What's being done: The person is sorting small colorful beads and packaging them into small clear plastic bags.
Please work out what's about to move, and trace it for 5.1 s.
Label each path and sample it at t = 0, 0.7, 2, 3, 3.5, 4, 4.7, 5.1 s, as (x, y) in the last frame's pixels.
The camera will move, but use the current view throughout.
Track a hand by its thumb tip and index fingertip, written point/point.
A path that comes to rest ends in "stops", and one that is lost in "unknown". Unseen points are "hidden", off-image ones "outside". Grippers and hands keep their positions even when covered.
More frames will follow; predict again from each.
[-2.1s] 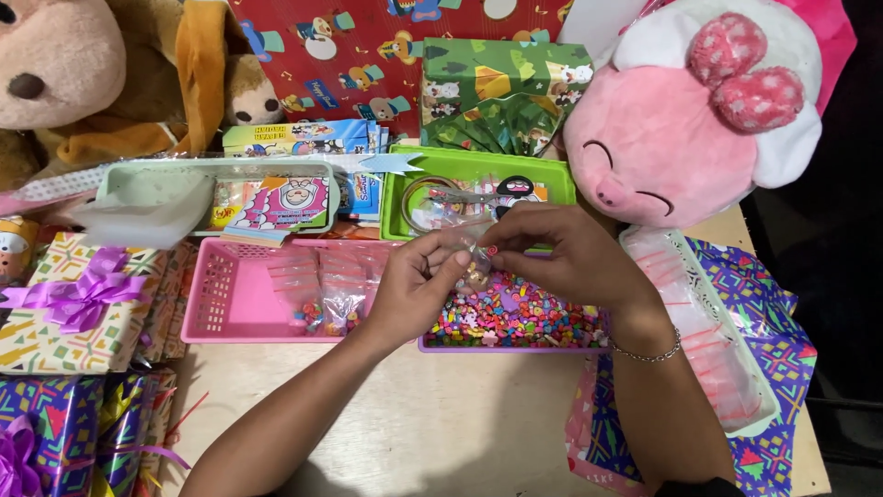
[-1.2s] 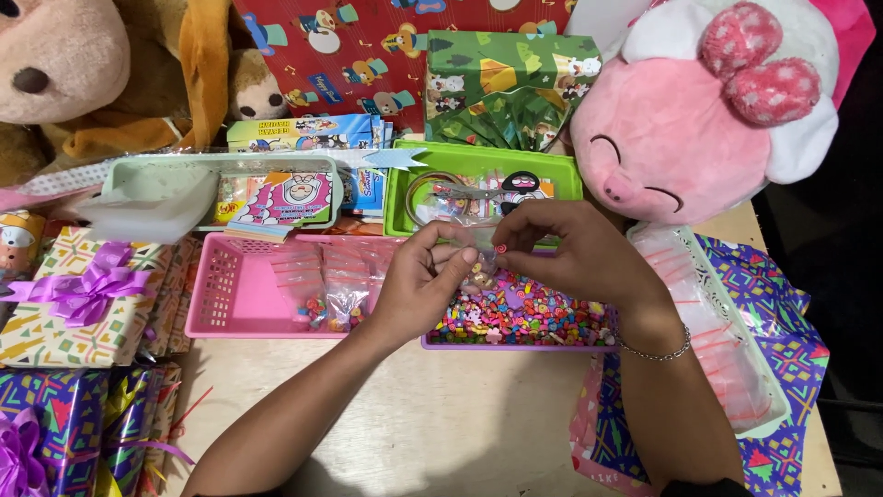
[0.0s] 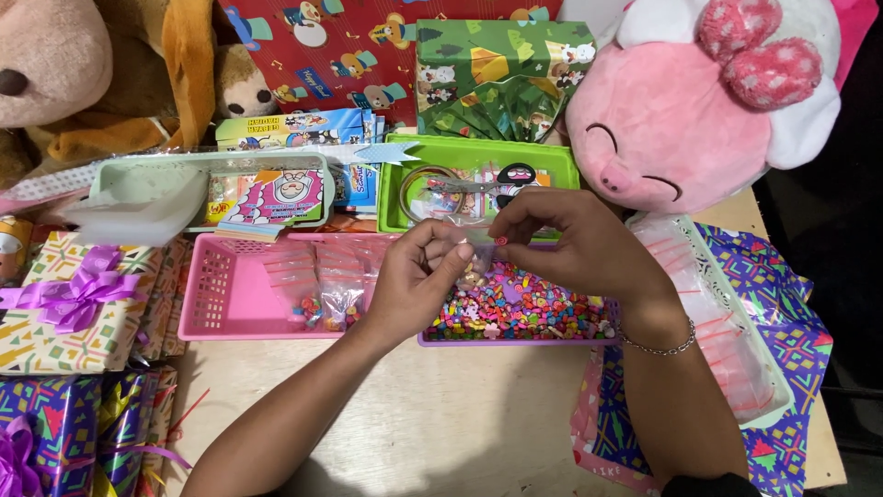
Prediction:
small clear zip bag with beads: (476, 258) (474, 259) (476, 257) (479, 259) (481, 264) (481, 258) (483, 237) (474, 240)
small red and white bead: (501, 242) (502, 243) (500, 240) hidden hidden (484, 240) (483, 252) (477, 252)
left hand: (467, 247)/(471, 238) (466, 249)/(469, 243) (472, 248)/(473, 256) (464, 250)/(481, 254) (477, 251)/(490, 263) (473, 251)/(489, 244) (471, 251)/(483, 250) (483, 262)/(488, 249)
right hand: (500, 250)/(487, 234) (504, 256)/(492, 236) (498, 254)/(492, 234) (499, 234)/(487, 225) (489, 246)/(480, 240) (492, 240)/(483, 232) (495, 237)/(493, 179) (485, 248)/(478, 215)

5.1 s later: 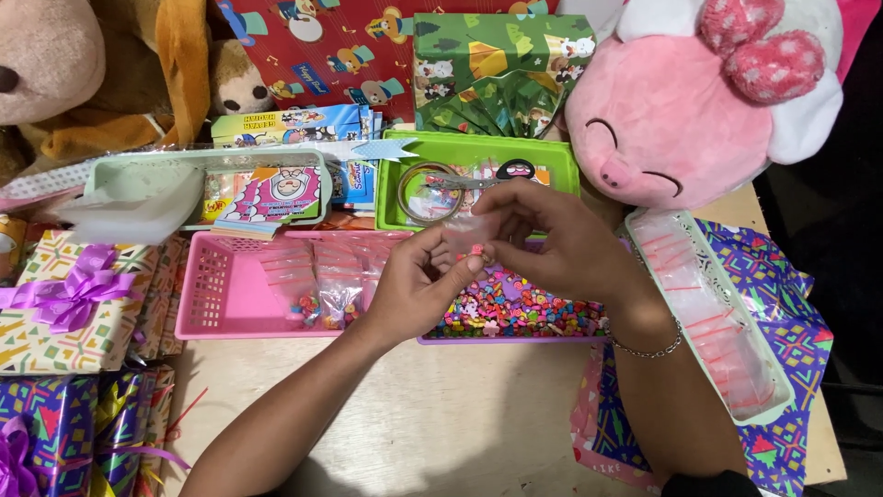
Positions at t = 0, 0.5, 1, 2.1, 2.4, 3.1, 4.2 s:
small clear zip bag with beads: (473, 237) (469, 247) (472, 235) (471, 232) (468, 228) (452, 217) (449, 212)
left hand: (482, 260)/(487, 247) (468, 248)/(475, 241) (458, 239)/(467, 247) (467, 244)/(471, 240) (460, 240)/(467, 235) (449, 230)/(453, 229) (444, 228)/(448, 225)
right hand: (484, 246)/(477, 213) (475, 244)/(479, 243) (480, 244)/(482, 246) (471, 241)/(474, 238) (489, 261)/(487, 254) (488, 297)/(490, 295) (474, 287)/(478, 278)

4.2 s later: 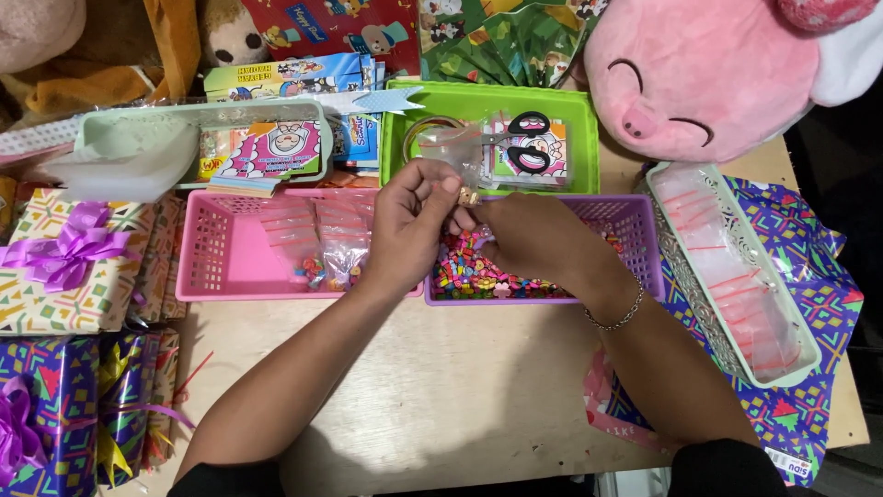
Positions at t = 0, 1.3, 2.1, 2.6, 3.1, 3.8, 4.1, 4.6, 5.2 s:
small clear zip bag with beads: (455, 163) (454, 164) (484, 178) (484, 207) (481, 208) (482, 199) (479, 198) (482, 205) (484, 211)
left hand: (450, 180)/(455, 178) (449, 180)/(453, 178) (469, 191)/(492, 184) (479, 200)/(483, 195) (478, 201)/(472, 218) (466, 190)/(482, 186) (463, 187)/(479, 186) (477, 198)/(484, 187) (479, 200)/(480, 200)
right hand: (482, 246)/(486, 237) (479, 251)/(475, 249) (512, 199)/(505, 183) (501, 208)/(496, 204) (505, 203)/(499, 200) (515, 187)/(516, 182) (514, 201)/(499, 186) (513, 206)/(499, 191) (505, 214)/(507, 202)

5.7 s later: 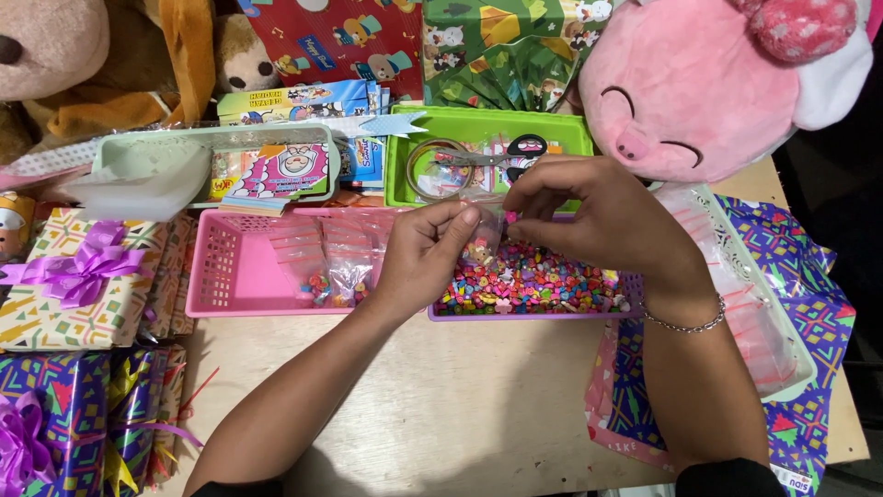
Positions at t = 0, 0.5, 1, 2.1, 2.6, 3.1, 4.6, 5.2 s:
small clear zip bag with beads: (483, 228) (486, 228) (487, 234) (491, 235) (497, 230) (488, 225) (488, 241) (326, 271)
small bright pink bead: (510, 217) (518, 215) (519, 196) hidden (509, 220) (494, 226) hidden hidden
left hand: (475, 210)/(492, 233) (478, 217)/(487, 210) (476, 218)/(487, 222) (477, 221)/(491, 204) (492, 238)/(499, 219) (502, 250)/(504, 232) (475, 211)/(493, 220) (318, 232)/(331, 228)
right hand: (511, 228)/(507, 215) (514, 228)/(518, 217) (524, 195)/(507, 191) (502, 233)/(504, 210) (507, 203)/(511, 203) (511, 210)/(512, 210) (498, 215)/(502, 216) (348, 256)/(346, 245)

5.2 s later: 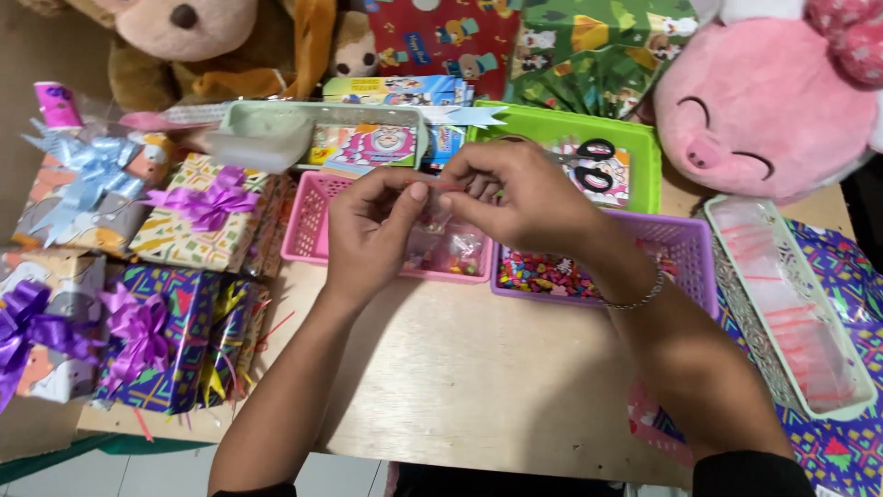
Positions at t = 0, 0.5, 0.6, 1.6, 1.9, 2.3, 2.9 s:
small clear zip bag with beads: (433, 210) (379, 228) (378, 227) (366, 237) (367, 234) (362, 232) (385, 229)
left hand: (427, 180)/(437, 179) (369, 233)/(378, 227) (370, 235)/(375, 230) (358, 243)/(365, 248) (360, 246)/(363, 230) (357, 239)/(355, 206) (499, 250)/(496, 243)
right hand: (444, 208)/(444, 198) (395, 231)/(394, 224) (397, 229)/(397, 226) (375, 250)/(387, 251) (380, 242)/(380, 232) (387, 225)/(380, 215) (565, 225)/(557, 222)

